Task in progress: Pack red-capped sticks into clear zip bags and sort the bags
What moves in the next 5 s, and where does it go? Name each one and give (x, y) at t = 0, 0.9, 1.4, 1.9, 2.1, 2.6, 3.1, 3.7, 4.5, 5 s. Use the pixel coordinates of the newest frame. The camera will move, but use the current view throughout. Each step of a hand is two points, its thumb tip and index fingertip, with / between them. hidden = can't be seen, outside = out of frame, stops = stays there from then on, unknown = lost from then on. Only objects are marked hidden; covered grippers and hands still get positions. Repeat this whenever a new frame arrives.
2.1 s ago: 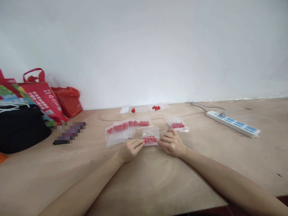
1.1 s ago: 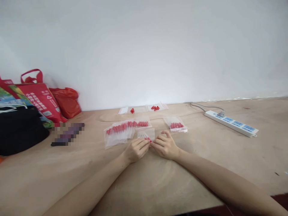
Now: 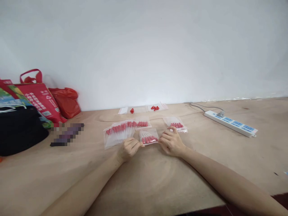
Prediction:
zip bag of red-capped sticks: (149, 137) (160, 125) (163, 124) hidden hidden hidden hidden hidden hidden hidden
zip bag of red-capped sticks: (143, 123) (143, 123) (142, 123) (158, 124) stops
zip bag of red-capped sticks: (120, 132) (119, 130) (119, 132) (117, 133) (116, 133) (135, 130) (144, 133) stops
left hand: (142, 144)/(142, 146) (129, 133)/(124, 127) (122, 131)/(115, 125) unknown
right hand: (159, 142)/(158, 142) (162, 130)/(158, 128) (151, 127)/(149, 127) (166, 126)/(163, 125) (166, 129)/(165, 128) (141, 136)/(142, 128) (154, 136)/(149, 133) (154, 140)/(156, 142) (151, 141)/(153, 144) (150, 141)/(149, 142)

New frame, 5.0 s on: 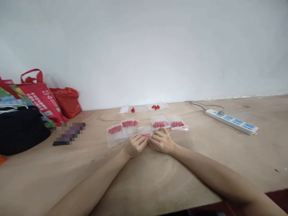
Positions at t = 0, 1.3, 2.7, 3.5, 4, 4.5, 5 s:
zip bag of red-capped sticks: (144, 133) (148, 133) (171, 122) stops
zip bag of red-capped sticks: (130, 127) (130, 127) (131, 127) (141, 131) (140, 134) (142, 142) (146, 129)
zip bag of red-capped sticks: hidden hidden hidden (127, 128) (119, 128) stops
zip bag of red-capped sticks: (115, 134) (115, 134) (116, 134) (109, 135) (104, 136) stops
left hand: (147, 142)/(149, 142) (138, 137)/(140, 135) (135, 138)/(131, 130) (126, 137)/(126, 130) (138, 137)/(138, 133) (138, 141)/(142, 136) (137, 139)/(141, 136)
right hand: (151, 140)/(150, 141) (160, 135)/(159, 138) (173, 123)/(175, 125) (144, 139)/(144, 132) (137, 146)/(139, 138) (158, 139)/(151, 135) (153, 141)/(150, 138)

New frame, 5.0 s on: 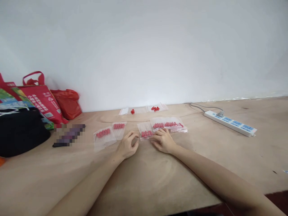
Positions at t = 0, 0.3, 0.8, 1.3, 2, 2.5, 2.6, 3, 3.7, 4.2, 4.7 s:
zip bag of red-capped sticks: (145, 131) (145, 130) (144, 134) stops
left hand: (137, 141)/(140, 137) (142, 140)/(142, 138) (143, 143)/(140, 144) (143, 141)/(140, 143) (137, 143)/(140, 142) (136, 143)/(138, 143) (137, 143)/(138, 143) (139, 142)/(140, 142) (143, 143)/(144, 143) (134, 138)/(135, 139) (142, 144)/(146, 139)

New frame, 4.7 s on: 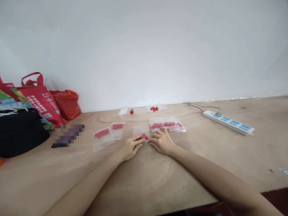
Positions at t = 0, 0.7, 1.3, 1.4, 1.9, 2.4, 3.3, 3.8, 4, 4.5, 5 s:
zip bag of red-capped sticks: (141, 133) (142, 126) stops
zip bag of red-capped sticks: (117, 130) (120, 127) (124, 123) (128, 122) (141, 139) (142, 135) (141, 137) (142, 140) (140, 139) (142, 140) (142, 142)
left hand: (141, 144)/(145, 139) (125, 127)/(118, 125) (124, 126)/(125, 121) (127, 125)/(129, 119) (143, 142)/(147, 140) (139, 144)/(143, 141) (140, 141)/(143, 141) (139, 149)/(144, 146) (139, 148)/(144, 145) (143, 150)/(144, 148) (138, 150)/(144, 146)
right hand: (151, 143)/(150, 142) (154, 144)/(153, 144) (154, 143)/(152, 143) (154, 142)/(151, 139) (152, 142)/(145, 140) (151, 141)/(147, 142) (149, 142)/(147, 141) (145, 148)/(147, 144) (148, 145)/(148, 142) (146, 148)/(152, 149) (149, 148)/(144, 147)

